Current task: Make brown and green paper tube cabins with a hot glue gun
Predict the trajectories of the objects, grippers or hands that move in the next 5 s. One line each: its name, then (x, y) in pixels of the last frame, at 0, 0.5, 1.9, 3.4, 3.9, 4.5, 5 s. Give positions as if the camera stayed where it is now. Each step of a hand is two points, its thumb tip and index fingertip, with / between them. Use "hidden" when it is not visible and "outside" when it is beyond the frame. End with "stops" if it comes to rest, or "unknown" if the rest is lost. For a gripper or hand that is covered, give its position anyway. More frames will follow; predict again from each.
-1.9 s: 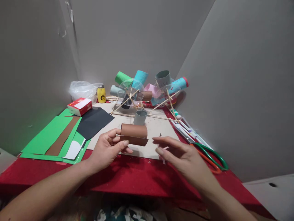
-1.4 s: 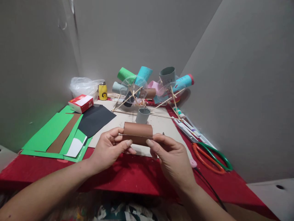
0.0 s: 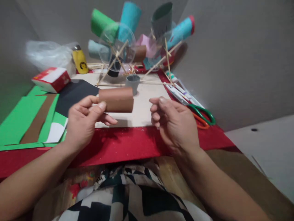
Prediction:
brown paper tube: (116, 99) (124, 103) (129, 111) (129, 111) (129, 112) (127, 114) (123, 114)
left hand: (108, 105)/(104, 106) (117, 106)/(114, 108) (125, 120)/(123, 117) (124, 120)/(117, 118) (125, 120)/(123, 116) (125, 120)/(126, 120) (123, 125)/(122, 123)
right hand: (159, 97)/(151, 102) (164, 108)/(161, 113) (129, 120)/(127, 114) (139, 119)/(138, 118) (141, 118)/(139, 119) (130, 119)/(129, 117) (136, 115)/(136, 111)

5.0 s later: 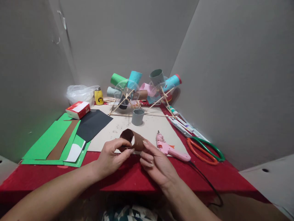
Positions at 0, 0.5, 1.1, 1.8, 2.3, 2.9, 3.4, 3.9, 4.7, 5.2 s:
brown paper tube: (132, 141) (122, 139) (129, 164) (130, 130) (129, 134) (129, 130) (129, 127) (123, 128) stops
left hand: (132, 150)/(132, 149) (126, 142)/(124, 127) (125, 142)/(124, 145) (109, 143)/(105, 133) unknown
right hand: (143, 143)/(143, 139) (154, 146)/(151, 140) (137, 157)/(136, 140) (137, 134)/(132, 118) (132, 121)/(131, 105) (119, 134)/(115, 127) (132, 118)/(124, 122) (137, 123)/(123, 126) (134, 113)/(128, 114) (132, 114)/(124, 116)

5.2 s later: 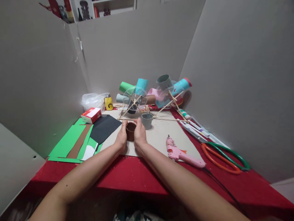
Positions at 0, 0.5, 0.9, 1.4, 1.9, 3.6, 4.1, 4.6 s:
gray-green paper tube: (147, 121) (147, 121) (147, 121) (147, 121) (147, 121) (147, 121) (146, 125) (144, 128)
left hand: (122, 121)/(129, 120) (123, 123)/(127, 120) (122, 123)/(125, 120) (131, 133)/(132, 122) (136, 138)/(136, 124) (121, 120)/(123, 117) unknown
right hand: (141, 118)/(133, 120) (145, 117)/(136, 119) (148, 116)/(141, 117) (132, 138)/(138, 143) (192, 134)/(193, 156) (134, 130)/(133, 126) (149, 123)/(149, 119) (145, 128)/(144, 128)

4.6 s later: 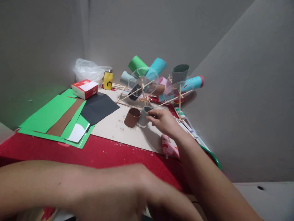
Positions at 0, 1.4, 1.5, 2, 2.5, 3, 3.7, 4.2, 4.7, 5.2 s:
gray-green paper tube: (145, 116) (154, 116) (154, 116) (169, 123) (163, 138) (146, 136) (142, 135) (142, 133) (153, 115) (147, 115)
left hand: (177, 217)/(176, 219) (168, 194)/(174, 187) (179, 154)/(178, 149) (166, 122)/(161, 125) (163, 130)/(149, 129) (150, 130)/(142, 129) (144, 131)/(142, 133) (145, 131)/(145, 131) (132, 113)/(134, 107) (132, 123)/(140, 115)
right hand: (147, 117)/(144, 117) (163, 111)/(158, 108) (164, 110)/(159, 107) (181, 104)/(174, 103) (170, 128)/(161, 122) (150, 130)/(145, 126) (146, 131)/(145, 133) (149, 131)/(147, 134) (158, 114)/(157, 115) (151, 117)/(147, 113)

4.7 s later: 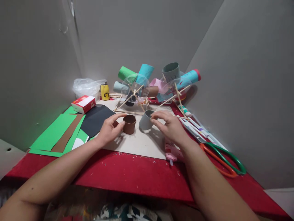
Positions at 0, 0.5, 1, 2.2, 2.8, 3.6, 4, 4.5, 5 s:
brown paper tube: (129, 124) (130, 123) (130, 123) (127, 123) (123, 123) (122, 122) (129, 127) (135, 126) (132, 134)
gray-green paper tube: (147, 121) (141, 122) (142, 121) (145, 123) (147, 120) (141, 126) (149, 124) stops
left hand: (125, 122)/(127, 116) (128, 132)/(134, 122) (128, 128)/(127, 112) (130, 122)/(130, 118) (126, 121)/(127, 120) (124, 120)/(123, 116) (129, 124)/(128, 120) (125, 121)/(129, 122) (127, 136)/(131, 138)
right hand: (152, 119)/(151, 121) (145, 123)/(141, 119) (144, 125)/(140, 113) (143, 122)/(146, 107) (145, 118)/(145, 108) (143, 121)/(144, 111) (139, 131)/(131, 126) (141, 134)/(136, 135) (140, 140)/(138, 145)

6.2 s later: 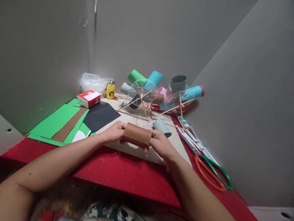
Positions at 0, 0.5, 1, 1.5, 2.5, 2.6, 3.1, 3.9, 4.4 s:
brown paper tube: (137, 135) (135, 129) (136, 132) (139, 131) (144, 126) (144, 125) (142, 126) (140, 128) (142, 131)
left hand: (132, 137)/(132, 141) (130, 132)/(131, 136) (131, 133)/(136, 136) (137, 128)/(131, 138) (137, 125)/(135, 130) (137, 125)/(135, 130) (135, 118)/(138, 130) (137, 125)/(128, 137) (141, 129)/(130, 139)
right hand: (142, 141)/(140, 145) (155, 123)/(151, 130) (143, 131)/(152, 144) (146, 131)/(154, 144) (149, 127)/(153, 140) (149, 126)/(153, 141) (147, 128)/(151, 141) (144, 129)/(151, 143) (145, 129)/(149, 141)

